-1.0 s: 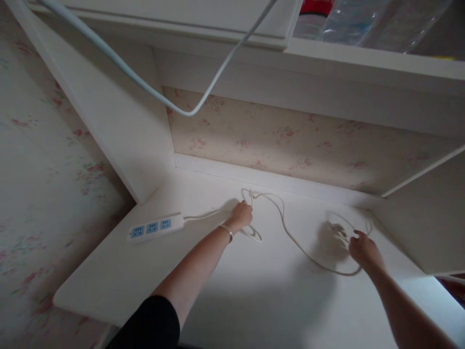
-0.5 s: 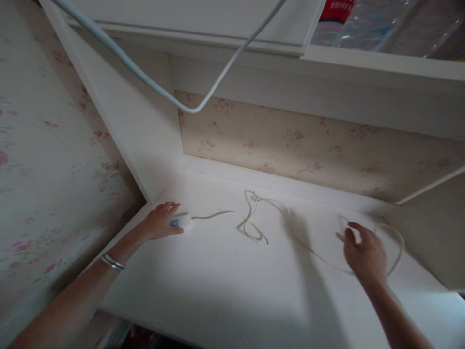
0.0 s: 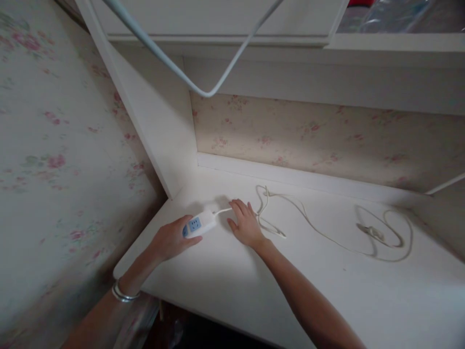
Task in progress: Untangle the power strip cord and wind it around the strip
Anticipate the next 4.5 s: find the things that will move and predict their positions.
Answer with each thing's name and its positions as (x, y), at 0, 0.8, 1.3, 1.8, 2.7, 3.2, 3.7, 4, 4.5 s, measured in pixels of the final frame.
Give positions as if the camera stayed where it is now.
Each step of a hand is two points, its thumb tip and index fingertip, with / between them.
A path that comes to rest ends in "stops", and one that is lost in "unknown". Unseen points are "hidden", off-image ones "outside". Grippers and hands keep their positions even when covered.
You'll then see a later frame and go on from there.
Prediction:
white power strip with blue sockets and cord: (189, 230) (224, 247) (239, 272) (229, 241) (247, 281) (254, 279) (250, 267) (244, 283) (250, 279)
left hand: (198, 236)/(193, 220) (231, 252)/(244, 238) (242, 278)/(260, 257) (230, 244)/(240, 215) (248, 288)/(268, 263) (257, 292)/(270, 260) unknown
right hand: (232, 219)/(230, 204) (244, 251)/(256, 250) (268, 211)/(276, 228) (259, 241)/(260, 261) (269, 217)/(288, 239) (262, 205)/(277, 228) (249, 227)/(265, 250) (259, 204)/(276, 228) (244, 222)/(257, 248)

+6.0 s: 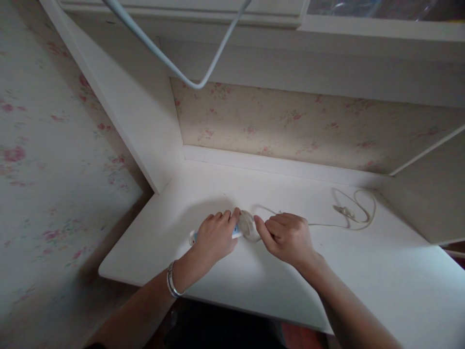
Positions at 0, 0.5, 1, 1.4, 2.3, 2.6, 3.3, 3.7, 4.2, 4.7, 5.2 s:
white power strip with blue sockets and cord: (225, 231) (244, 261) (240, 245) (229, 219) (243, 257) (246, 260) (230, 222) (232, 219) (236, 226) (259, 270) (263, 280)
left hand: (232, 234)/(239, 212) (273, 292)/(257, 246) (249, 250)/(249, 215) (233, 219)/(236, 198) (260, 271)/(251, 245) (262, 276)/(254, 251) (251, 241)/(233, 213) (246, 226)/(236, 205) (241, 234)/(244, 207) (268, 290)/(267, 262) (285, 320)/(276, 266)
right hand: (258, 220)/(270, 236) (250, 202)/(269, 219) (252, 218)/(256, 236) (259, 253)/(266, 268) (253, 203)/(265, 216) (246, 200)/(262, 218) (252, 229)/(253, 255) (254, 246)/(257, 257) (257, 255)/(265, 260) (261, 214)/(277, 231) (274, 200)/(287, 220)

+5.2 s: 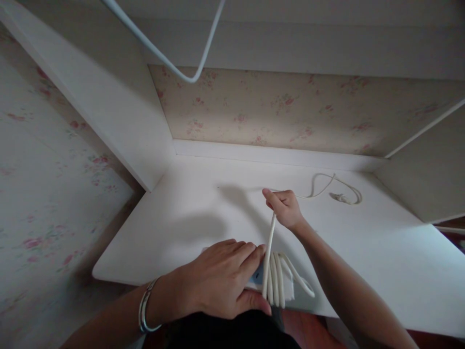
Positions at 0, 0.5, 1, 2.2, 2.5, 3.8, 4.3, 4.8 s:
white power strip with blue sockets and cord: (253, 273) (252, 272) (235, 224) (230, 222) (244, 242) (242, 233) (224, 214) (234, 253)
left hand: (273, 314)/(266, 259) (277, 327)/(260, 259) (242, 238)/(236, 208) (232, 227)/(234, 215) (248, 246)/(249, 234) (236, 243)/(240, 219) (225, 220)/(226, 198) (242, 268)/(241, 240)
right hand: (265, 191)/(279, 211) (256, 201)/(268, 220) (261, 225)/(269, 245) (258, 247)/(269, 258) (251, 225)/(263, 236) (253, 221)/(263, 234) (249, 234)/(260, 244) (230, 213)/(248, 228)

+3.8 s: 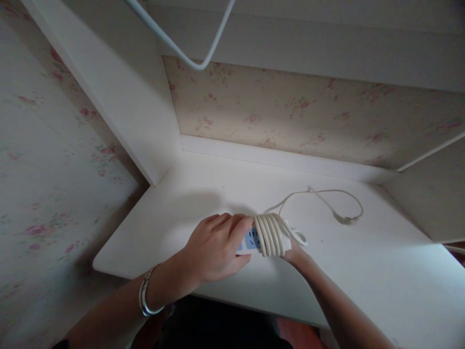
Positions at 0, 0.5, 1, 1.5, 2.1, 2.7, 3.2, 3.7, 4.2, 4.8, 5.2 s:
white power strip with blue sockets and cord: (248, 238) (230, 216) (239, 258) (245, 267) (224, 227) (226, 227) (244, 275) (229, 228) (221, 213) (238, 246) (253, 284)
left hand: (244, 249)/(250, 224) (231, 223)/(234, 200) (247, 274)/(247, 245) (246, 283)/(251, 254) (224, 236)/(223, 216) (225, 235)/(227, 221) (246, 291)/(249, 261) (234, 242)/(231, 211) (226, 221)/(221, 197) (246, 257)/(240, 233) (261, 309)/(262, 264)
right hand: (260, 226)/(268, 240) (256, 240)/(266, 251) (239, 217)/(256, 234) (239, 204)/(252, 223) (252, 225)/(255, 244) (244, 235)/(254, 244) (241, 212)/(255, 229) (242, 225)/(242, 230) (242, 238)/(252, 249) (239, 224)/(252, 232) (243, 200)/(254, 215)

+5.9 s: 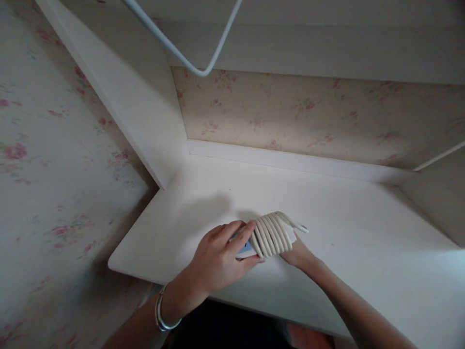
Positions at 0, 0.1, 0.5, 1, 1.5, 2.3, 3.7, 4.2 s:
white power strip with blue sockets and cord: (253, 239) (251, 236) (249, 229) (250, 240) (254, 255) (257, 256) (266, 257) (256, 236)
left hand: (259, 258)/(256, 224) (259, 255)/(255, 220) (252, 243)/(252, 213) (250, 255)/(252, 239) (256, 268)/(256, 252) (258, 270)/(264, 250) (271, 278)/(273, 252) (258, 249)/(255, 229)
right hand: (267, 234)/(267, 240) (271, 237)/(268, 248) (270, 257)/(263, 259) (272, 286)/(255, 287) (258, 228)/(265, 241) (252, 229)/(256, 222) (275, 239)/(261, 233) (253, 241)/(250, 231)

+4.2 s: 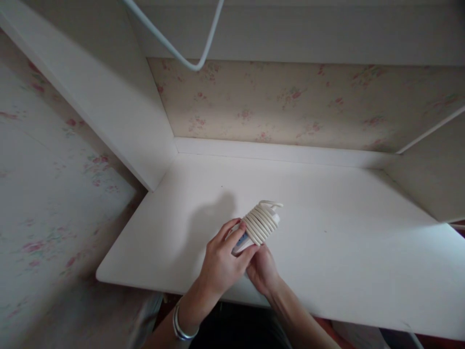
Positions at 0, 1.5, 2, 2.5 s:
white power strip with blue sockets and cord: (248, 232) (352, 196) hidden hidden
left hand: (251, 244)/(247, 225) (233, 221)/(237, 221) stops
right hand: (246, 237)/(243, 226) (353, 188)/(356, 185) unknown

